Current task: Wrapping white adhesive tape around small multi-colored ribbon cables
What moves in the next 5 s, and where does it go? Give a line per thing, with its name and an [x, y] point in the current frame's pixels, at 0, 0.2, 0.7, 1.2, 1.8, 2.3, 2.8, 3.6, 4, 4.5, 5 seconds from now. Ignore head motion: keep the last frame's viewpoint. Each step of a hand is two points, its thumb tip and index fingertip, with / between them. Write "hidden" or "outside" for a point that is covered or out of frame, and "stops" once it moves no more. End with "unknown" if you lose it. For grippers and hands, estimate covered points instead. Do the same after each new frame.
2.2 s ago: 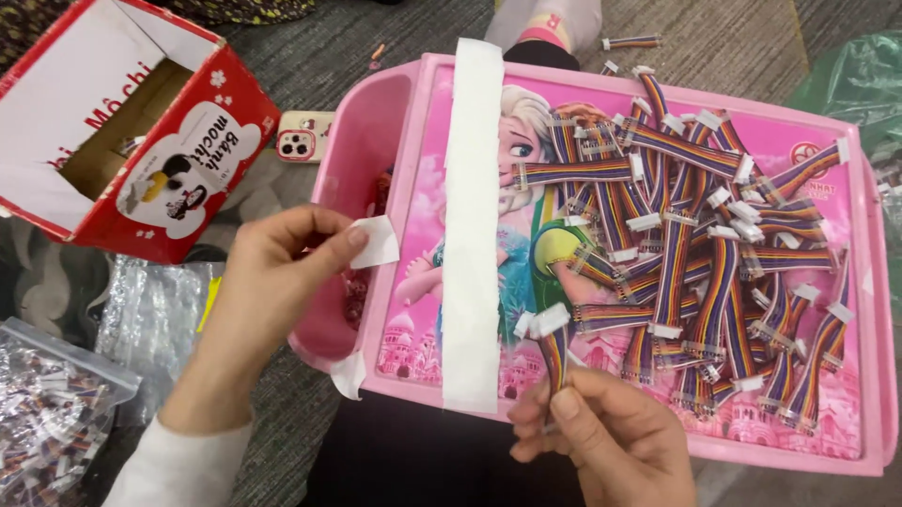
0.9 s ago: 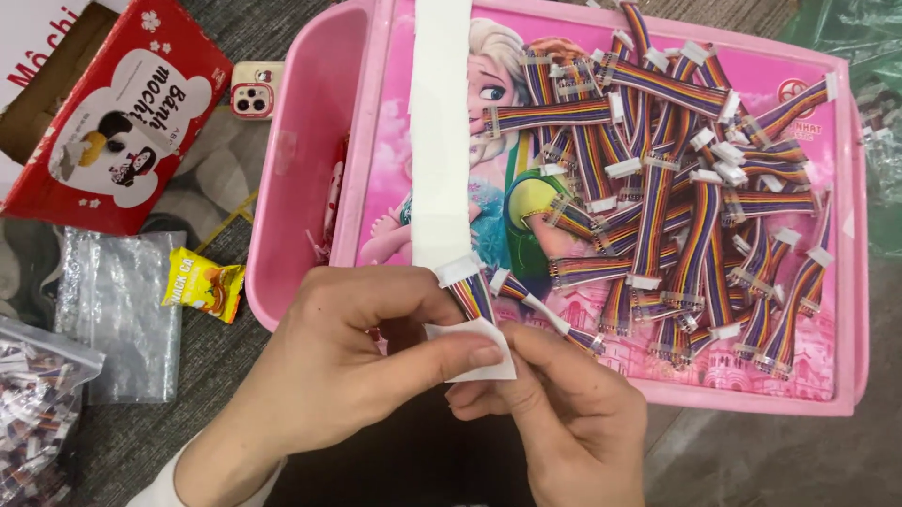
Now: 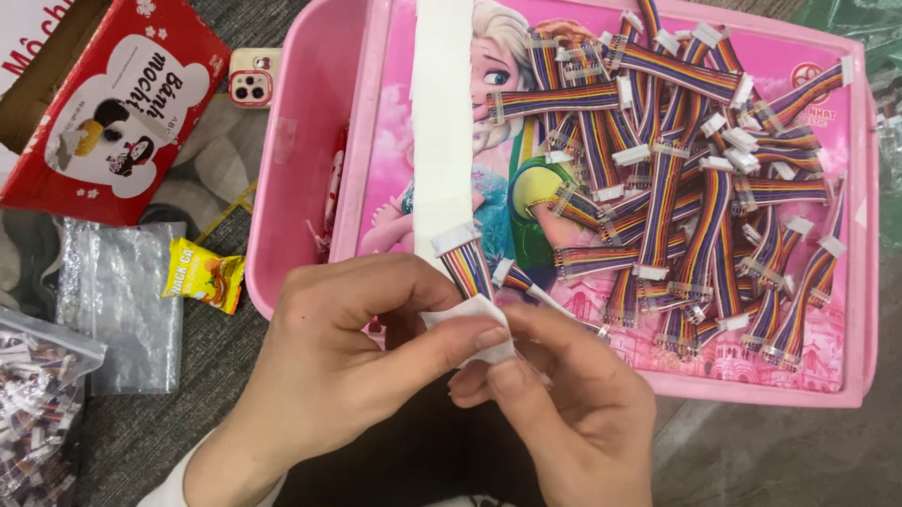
multi-colored ribbon cable: [482, 299] [470, 295] [453, 369] [491, 386] [501, 390] [496, 382] [557, 362] [556, 322] [556, 303] stops
multi-colored ribbon cable: [661, 208] [661, 208] [661, 208] [661, 208] [661, 208] [661, 208] [661, 208] [580, 346] [456, 474] [535, 326] [544, 327]
ribbon cable with white tape: [547, 300] [547, 300] [547, 300] [547, 300] [547, 300] [547, 300] [547, 300] [535, 260] [551, 267] stops
small piece of white tape: [472, 331] [460, 315] [467, 340] [495, 386] [511, 389] [497, 381] [562, 363] [559, 322] [557, 303] stops
left hand: [481, 336]/[457, 342] [487, 323]/[455, 325] [441, 412]/[477, 369] [481, 411]/[468, 404] [481, 385]/[461, 399] [474, 394]/[481, 370] [523, 373]/[547, 343] [560, 355]/[560, 351] [449, 497]/[450, 478] [415, 314]/[415, 302] [429, 329]/[427, 315]
right hand: [506, 373]/[499, 319] [498, 370]/[503, 342] [485, 400]/[498, 384] [507, 399]/[493, 374] [522, 410]/[512, 377] [516, 403]/[509, 383] [591, 363]/[589, 343] [593, 363]/[595, 311] [477, 492]/[461, 487] [542, 358]/[519, 344] [544, 359]/[525, 342]

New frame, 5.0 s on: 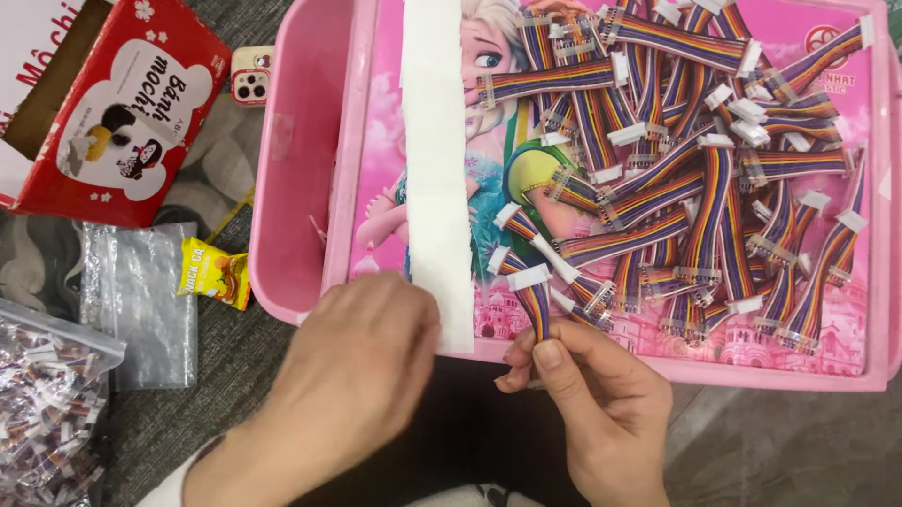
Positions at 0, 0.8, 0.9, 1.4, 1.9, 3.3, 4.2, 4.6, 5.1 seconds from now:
multi-colored ribbon cable: [541, 324] [538, 320] [537, 325] [545, 322] [523, 364] [494, 373] [489, 407] [499, 413] [496, 413]
small piece of white tape: hidden hidden hidden [446, 347] [452, 385] [487, 371] [495, 391] [499, 412] [496, 414]
left hand: [425, 327]/[421, 314] [415, 316]/[409, 294] [417, 306]/[408, 280] [445, 403]/[444, 391] [451, 408]/[434, 352] [462, 336]/[477, 343] [463, 429]/[487, 412] [480, 442]/[480, 428] [479, 423]/[480, 404]
right hand: [546, 356]/[526, 338] [545, 358]/[528, 331] [545, 357]/[527, 333] [553, 355]/[533, 330] [540, 382]/[506, 380] [508, 408]/[513, 387] [514, 434]/[546, 425] [517, 429]/[506, 400] [513, 434]/[509, 407]

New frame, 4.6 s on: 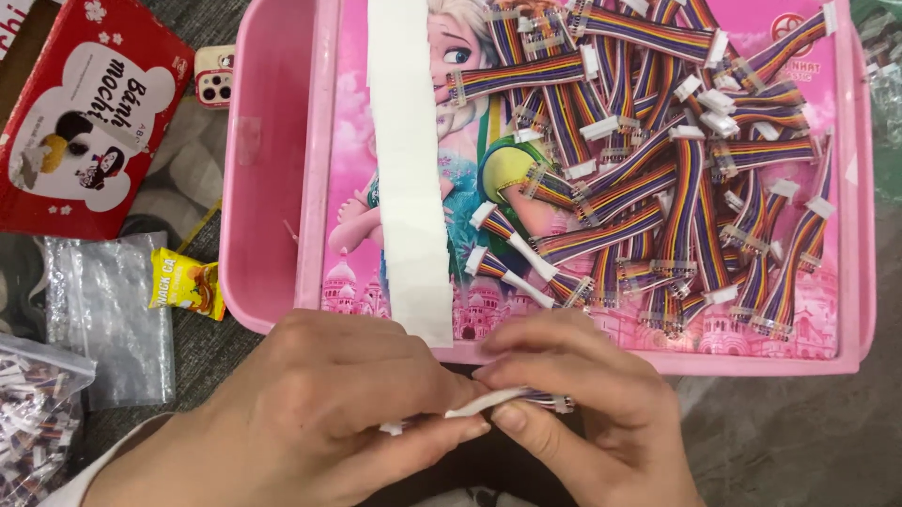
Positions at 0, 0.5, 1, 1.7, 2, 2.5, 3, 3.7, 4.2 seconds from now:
multi-colored ribbon cable: [482, 406] [480, 406] [469, 394] [536, 343] [532, 302] stops
multi-colored ribbon cable: [684, 201] [684, 201] [684, 201] [684, 201] [712, 213] [532, 360] [473, 365] [497, 333] [497, 332]
small piece of white tape: [482, 404] [480, 405] [471, 391] [550, 348] [543, 334] [531, 312] [519, 291] stops
left hand: [459, 434]/[458, 420] [459, 415]/[459, 397] [445, 397]/[442, 387] [520, 367]/[548, 327] [538, 344]/[582, 298] [501, 326]/[529, 230] [384, 365]/[395, 348] [397, 304]/[392, 292] [441, 406]/[448, 386]
right hand: [498, 420]/[486, 392] [495, 425]/[489, 399] [480, 404]/[482, 379] [608, 344]/[613, 319] [674, 231]/[714, 227] [546, 367]/[532, 365] [498, 400]/[481, 387] [515, 358]/[496, 344] [513, 359]/[501, 335]

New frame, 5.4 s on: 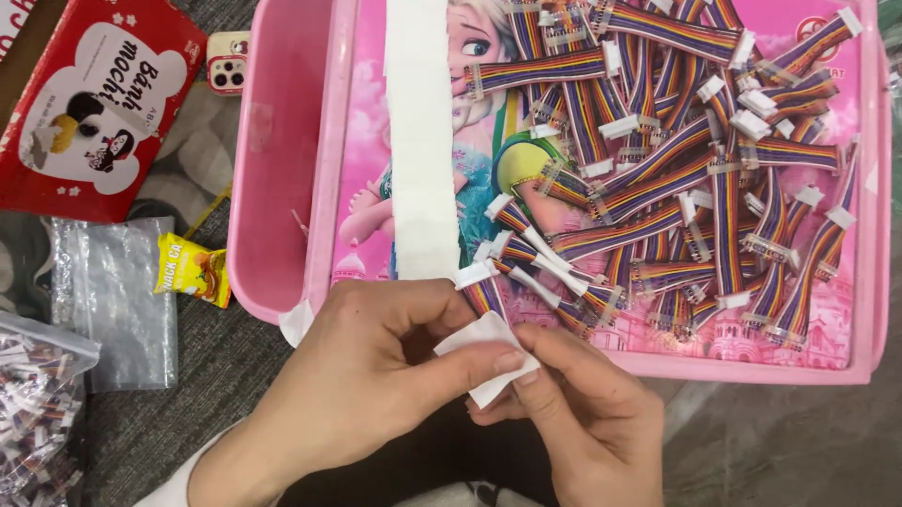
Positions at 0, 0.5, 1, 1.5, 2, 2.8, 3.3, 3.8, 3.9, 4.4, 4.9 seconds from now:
multi-colored ribbon cable: [560, 273] [560, 273] [560, 273] [560, 273] [560, 273] [560, 273] [560, 273] [560, 273] [560, 273] [583, 289] hidden
multi-colored ribbon cable: [496, 324] [487, 315] [484, 336] [464, 399] [497, 430] [476, 395] [569, 358] [593, 314] [592, 307] [578, 323] hidden
multi-colored ribbon cable: [620, 232] [620, 232] [620, 232] [620, 232] [620, 232] [620, 232] [620, 232] [620, 232] [620, 232] [638, 244] [601, 321]
small piece of white tape: [486, 358] [477, 352] [491, 348] [481, 383] [491, 432] [473, 397] [558, 355] [584, 310] [584, 306] [572, 321] hidden
left hand: [500, 361]/[466, 379] [497, 349]/[461, 369] [477, 316]/[470, 272] [466, 428]/[450, 420] [489, 466]/[489, 439] [449, 400]/[454, 389] [552, 364]/[554, 329] [561, 330]/[597, 288] [562, 327]/[587, 290] [564, 316]/[572, 295] [561, 328]/[640, 235]
right hand: [525, 380]/[516, 336] [525, 385]/[502, 336] [527, 386]/[529, 359] [503, 438]/[511, 435] [519, 440]/[503, 417] [489, 416]/[487, 389] [712, 315]/[712, 296] [719, 245]/[734, 208] [738, 237]/[747, 215] [726, 251]/[741, 209] [616, 364]/[685, 326]

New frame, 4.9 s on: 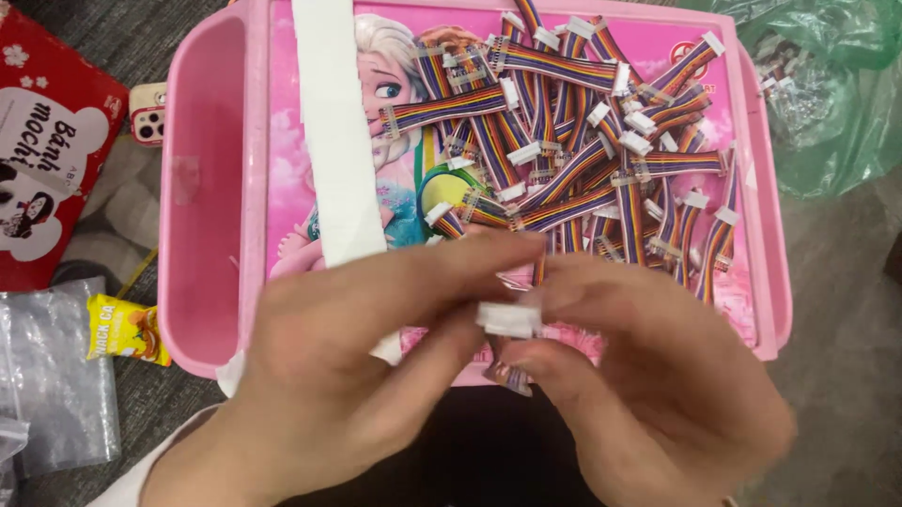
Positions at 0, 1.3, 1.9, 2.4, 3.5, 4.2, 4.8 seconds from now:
multi-colored ribbon cable: [513, 321] [402, 448] [462, 350] [463, 343] [467, 335] [472, 349] [424, 348]
small piece of white tape: hidden hidden hidden hidden [335, 323] [400, 386] [408, 375]
left hand: [465, 328]/[511, 240] [386, 470]/[395, 449] [333, 318]/[329, 301] [339, 329]/[330, 314] [374, 391]/[355, 384] [381, 404]/[388, 362] [411, 374]/[404, 386]
right hand: [520, 355]/[565, 314] [413, 460]/[403, 470] [463, 377]/[440, 370] [464, 370]/[443, 359] [465, 370]/[450, 352] [479, 367]/[450, 369] [446, 391]/[429, 354]

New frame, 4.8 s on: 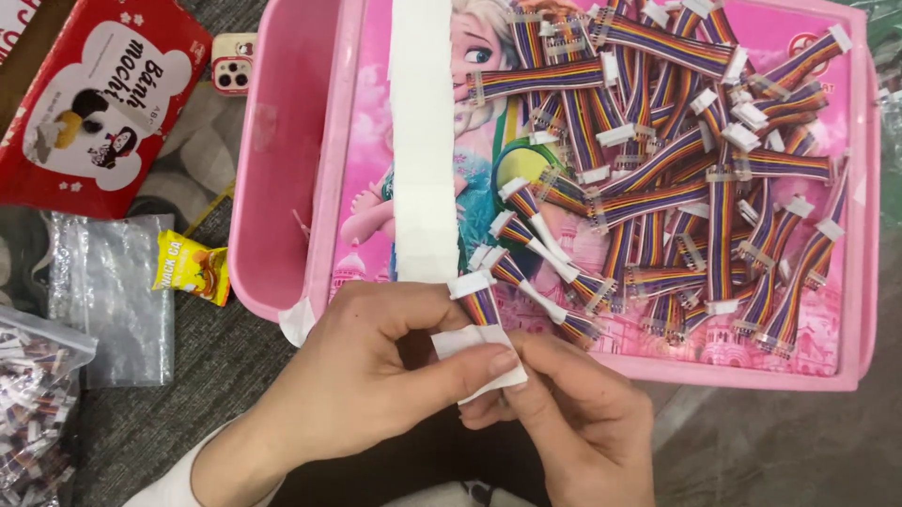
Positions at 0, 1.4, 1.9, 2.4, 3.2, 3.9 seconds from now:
multi-colored ribbon cable: [490, 335] [498, 420] [501, 393] [533, 420] [538, 354] [542, 297]
multi-colored ribbon cable: [720, 239] [720, 239] [720, 239] [720, 239] [726, 335] [517, 371]
small piece of white tape: [479, 362] [500, 419] [507, 391] [551, 420] [549, 359] [547, 304]
left hand: [488, 362]/[476, 372] [495, 464]/[496, 415] [483, 396]/[493, 375] [518, 399]/[540, 384] [703, 357]/[793, 295] [511, 386]/[545, 309]
right hand: [512, 383]/[496, 342] [525, 420]/[516, 398] [531, 414]/[513, 394] [564, 436]/[556, 418] [698, 380]/[777, 343] [540, 402]/[497, 402]

